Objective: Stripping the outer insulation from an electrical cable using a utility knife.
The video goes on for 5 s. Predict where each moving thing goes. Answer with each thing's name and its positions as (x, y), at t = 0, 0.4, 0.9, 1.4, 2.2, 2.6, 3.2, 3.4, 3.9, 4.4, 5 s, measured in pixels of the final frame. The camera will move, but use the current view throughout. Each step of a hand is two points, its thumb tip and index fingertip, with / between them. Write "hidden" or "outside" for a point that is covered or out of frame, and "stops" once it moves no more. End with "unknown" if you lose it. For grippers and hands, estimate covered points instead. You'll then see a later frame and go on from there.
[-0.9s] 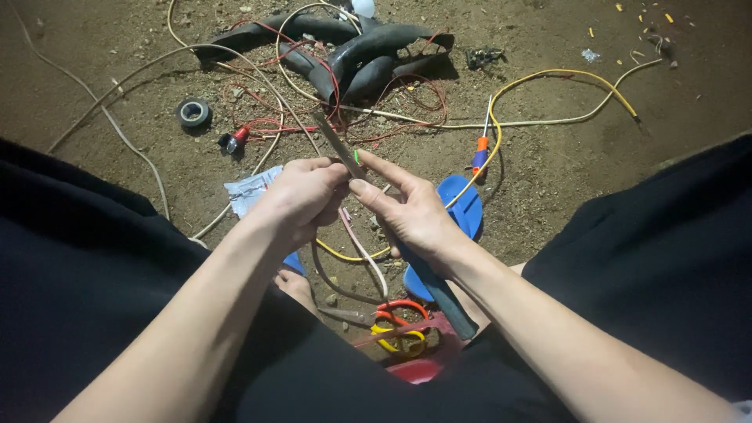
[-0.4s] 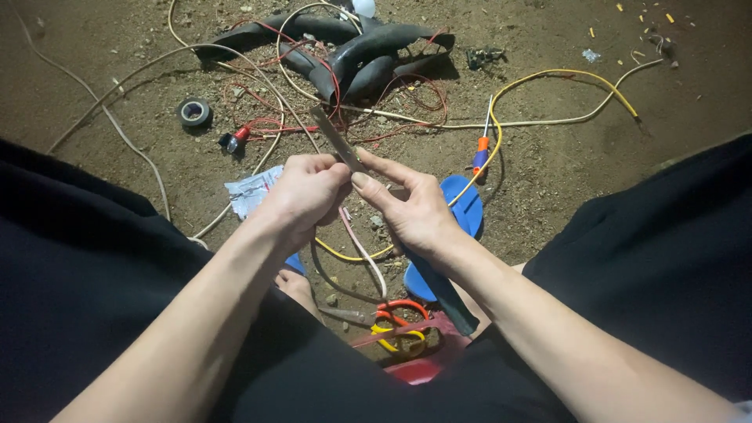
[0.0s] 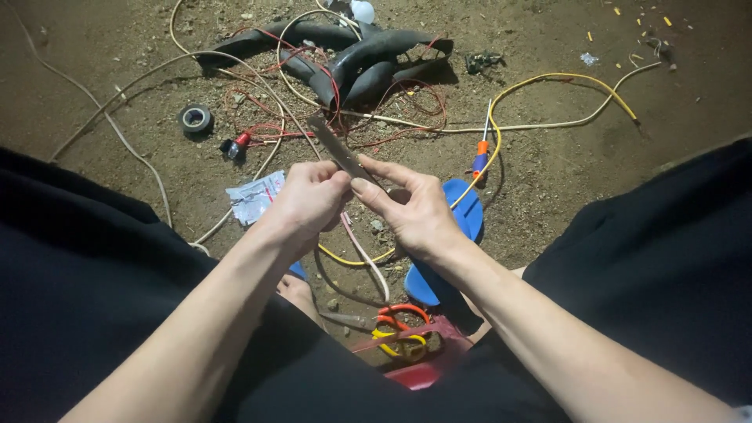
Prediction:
knife with blue handle: (397, 235) (398, 236) (464, 214) (432, 215) (425, 217) (398, 241) (388, 242) stops
left hand: (353, 173)/(357, 189) (353, 175)/(357, 191) (356, 174)/(371, 162) (347, 162)/(360, 163) (345, 164)/(351, 162) (348, 168)/(342, 170) (352, 169)/(350, 176) (355, 162)/(349, 170) (346, 165)/(339, 171) (347, 169)/(338, 176) (347, 171)/(341, 177)
right hand: (354, 182)/(361, 155) (351, 185)/(361, 159) (454, 134)/(454, 146) (400, 138)/(384, 165) (400, 142)/(367, 163) (352, 179)/(371, 150) (347, 187)/(360, 154) (347, 186)/(361, 151) (346, 200)/(353, 155) (348, 197)/(350, 159) (351, 194)/(352, 163)

